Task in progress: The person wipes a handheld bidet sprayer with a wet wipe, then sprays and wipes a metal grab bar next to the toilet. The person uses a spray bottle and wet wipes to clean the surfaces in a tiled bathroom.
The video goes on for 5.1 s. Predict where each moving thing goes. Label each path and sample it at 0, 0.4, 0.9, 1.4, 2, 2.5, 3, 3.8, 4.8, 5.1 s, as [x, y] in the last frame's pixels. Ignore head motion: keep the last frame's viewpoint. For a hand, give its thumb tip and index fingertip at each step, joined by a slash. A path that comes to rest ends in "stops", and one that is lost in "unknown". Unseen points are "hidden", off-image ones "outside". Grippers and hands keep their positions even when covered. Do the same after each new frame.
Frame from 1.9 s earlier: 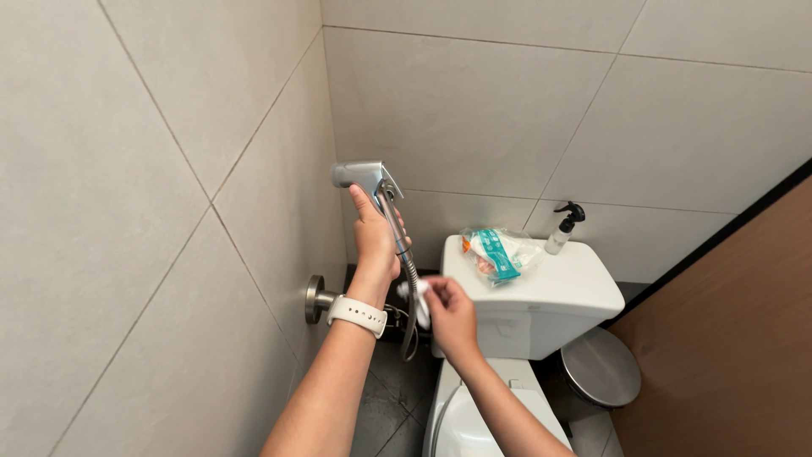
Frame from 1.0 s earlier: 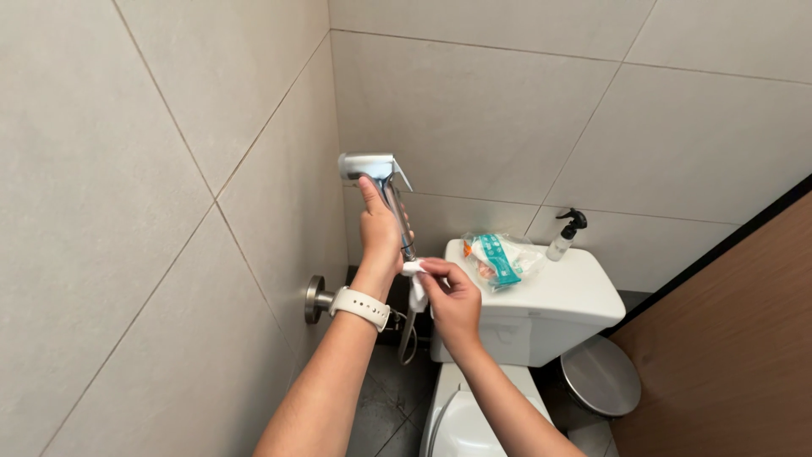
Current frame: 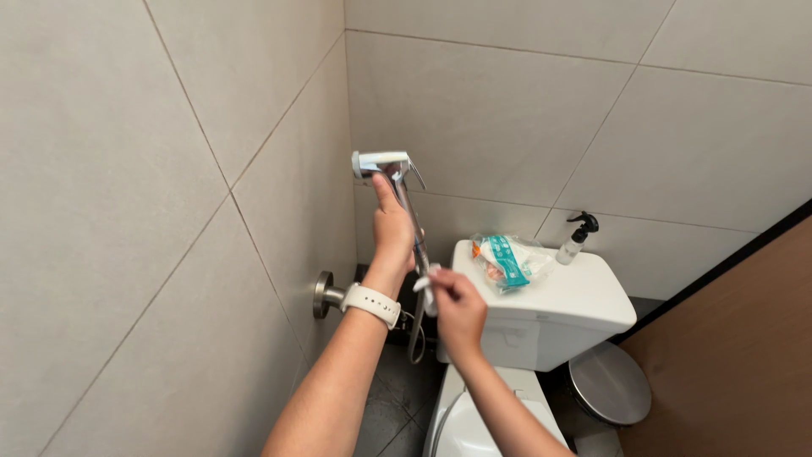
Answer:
white wet wipe: [428, 288] [420, 297] [428, 296] [422, 302] [421, 302] [417, 291] [419, 285] [418, 300] [413, 280] [412, 279]
left hand: [376, 180]/[414, 210] [374, 177]/[414, 206] [371, 175]/[415, 208] [370, 175]/[414, 208] [365, 174]/[411, 206] stops
right hand: [435, 281]/[432, 276] [425, 285]/[424, 274] [428, 288]/[427, 268] [421, 291]/[418, 272] [423, 295]/[420, 277] [421, 287]/[427, 277] [423, 282]/[426, 273] [424, 296]/[426, 288] [419, 284]/[424, 282] [418, 284]/[427, 282]

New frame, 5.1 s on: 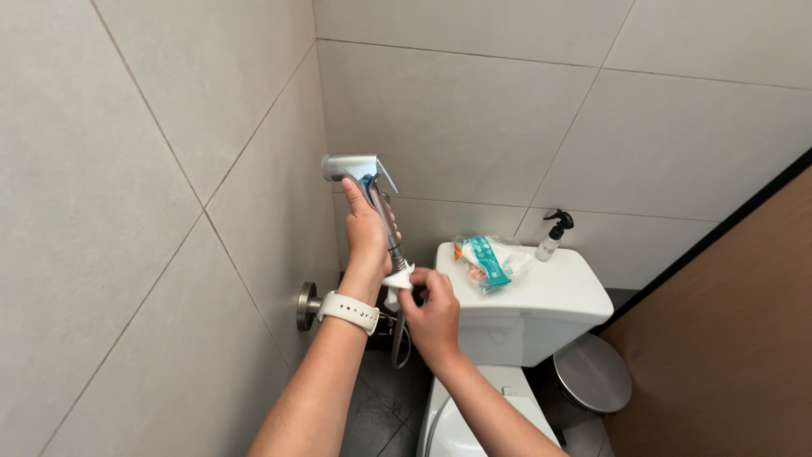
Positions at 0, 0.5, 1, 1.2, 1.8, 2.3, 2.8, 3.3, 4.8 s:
chrome handheld bidet sprayer: [368, 184] [370, 185] [377, 188] [377, 190] [385, 193] [381, 192] [379, 190] [384, 189] [386, 192]
white wet wipe: [397, 282] [401, 292] [407, 308] [411, 293] [413, 289] [413, 272] [412, 269] [412, 302] [411, 302]
left hand: [342, 181]/[389, 210] [346, 182]/[393, 212] [355, 185]/[400, 215] [354, 188]/[400, 217] [366, 194]/[400, 217] [361, 189]/[396, 208] [357, 189]/[397, 208] [360, 185]/[404, 218] [362, 188]/[407, 221]
right hand: [404, 286]/[412, 284] [405, 296]/[412, 294] [412, 313]/[418, 310] [416, 298]/[423, 296] [413, 299]/[420, 298] [411, 281]/[416, 282] [415, 276]/[420, 275] [417, 303]/[420, 297] [416, 303]/[421, 298]

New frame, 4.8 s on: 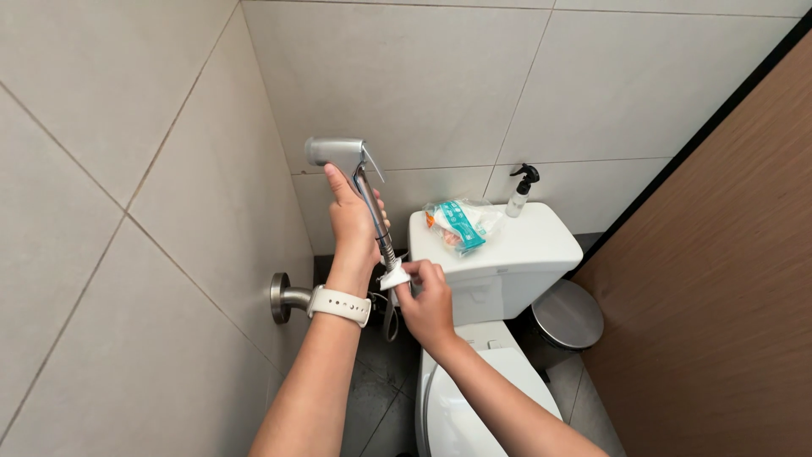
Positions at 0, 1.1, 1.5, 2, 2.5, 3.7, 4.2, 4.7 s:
chrome handheld bidet sprayer: [354, 169] [354, 169] [371, 169] [380, 168] [381, 167] [381, 162] stops
white wet wipe: [395, 277] [400, 272] [399, 229] [393, 191] [394, 179] [402, 187] [403, 172] [406, 171]
left hand: [327, 167]/[379, 196] [330, 168]/[383, 196] [345, 166]/[391, 195] [369, 169]/[399, 179] [371, 166]/[399, 177] [370, 161]/[396, 170] [375, 156]/[398, 162] [377, 160]/[404, 165]
right hand: [400, 278]/[403, 272] [407, 271]/[409, 266] [397, 242]/[390, 237] [402, 207]/[389, 201] [403, 201]/[387, 193] [394, 213]/[380, 203] [399, 192]/[383, 183] [398, 189]/[384, 180]

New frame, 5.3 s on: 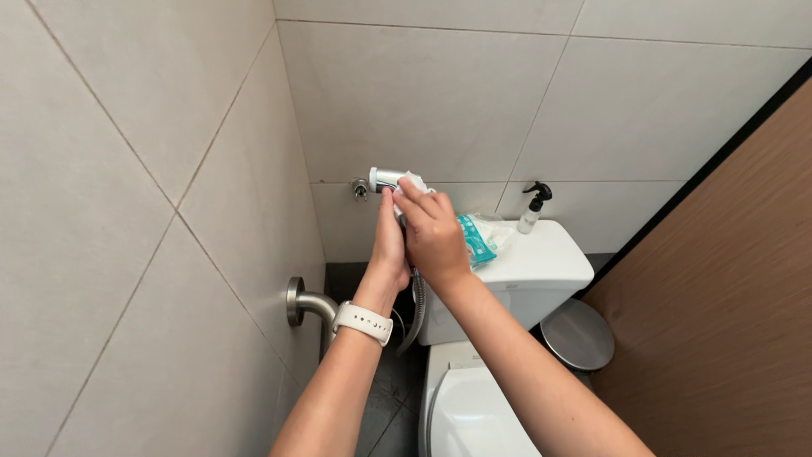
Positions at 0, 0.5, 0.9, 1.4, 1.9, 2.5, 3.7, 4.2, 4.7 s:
chrome handheld bidet sprayer: [392, 182] [397, 185] [399, 188] [389, 200] [394, 199] [400, 189] [413, 210] stops
white wet wipe: [415, 184] [419, 200] [416, 215] [415, 213] [407, 189] [406, 206] [422, 187] [423, 190] [422, 195]
left hand: [386, 180]/[412, 188] [384, 181]/[417, 191] [390, 190]/[415, 198] [366, 192]/[411, 212] [384, 181]/[411, 190] [385, 183]/[405, 190] [392, 188]/[424, 242] stops
right hand: [408, 202]/[394, 195] [410, 222]/[394, 213] [407, 234]/[394, 226] [427, 224]/[410, 213] [414, 209]/[394, 196] [412, 223]/[388, 217] [418, 182]/[404, 177] [418, 183]/[405, 178] [429, 188]/[401, 181]

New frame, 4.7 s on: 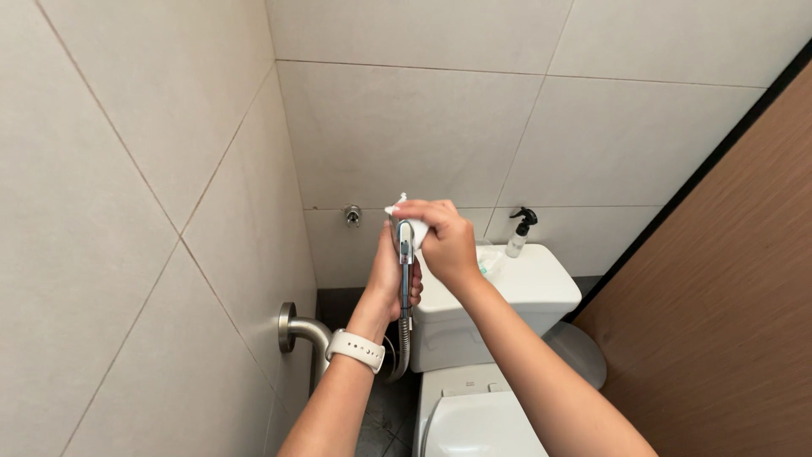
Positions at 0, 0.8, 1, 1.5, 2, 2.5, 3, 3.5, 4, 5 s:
right hand: [421, 218]/[394, 212] [424, 213]/[393, 204] [413, 208]/[397, 201] [415, 212]/[393, 205] [411, 207]/[395, 199] [418, 217]/[390, 208] [414, 212]/[394, 201] [412, 215]/[391, 207] [420, 208]/[404, 197] [436, 226]/[401, 221]

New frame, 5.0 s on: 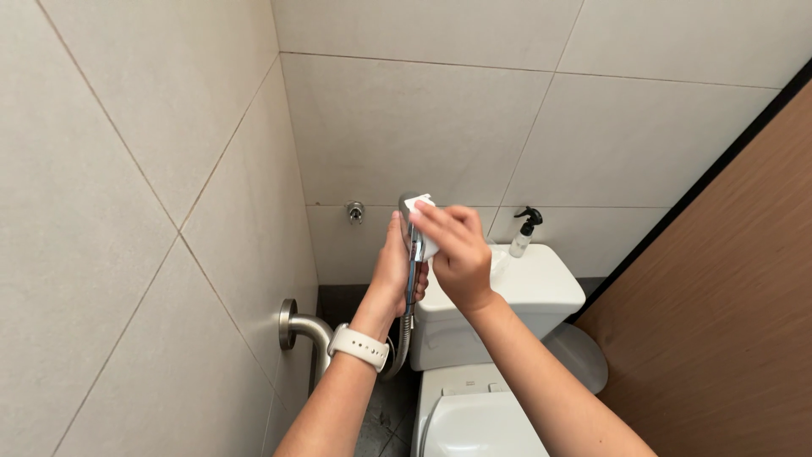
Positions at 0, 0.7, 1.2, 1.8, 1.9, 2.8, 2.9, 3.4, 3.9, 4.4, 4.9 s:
chrome handheld bidet sprayer: [415, 239] [417, 224] [416, 240] [412, 232] [401, 232] [357, 193] [354, 188] [337, 182] [343, 197] [340, 200] [339, 213]
white wet wipe: [422, 213] [423, 235] [425, 220] [428, 249] [429, 252] [409, 236] [411, 235] [430, 251] [428, 249] [403, 229] [409, 233]
left hand: [396, 212]/[426, 261] [401, 210]/[427, 254] [399, 210]/[430, 261] [387, 220]/[419, 252] [378, 220]/[414, 252] [372, 217]/[363, 219] [365, 214]/[356, 213] [354, 205]/[345, 194] [352, 219]/[345, 206] [351, 219]/[339, 212] [357, 229]/[336, 227]
right hand: [447, 222]/[412, 216] [435, 258]/[410, 257] [447, 237]/[415, 234] [444, 269]/[412, 270] [446, 268]/[420, 268] [417, 240]/[403, 218] [418, 238]/[405, 216] [433, 252]/[421, 237] [432, 251]/[420, 236] [410, 229]/[395, 213] [415, 235]/[401, 218]

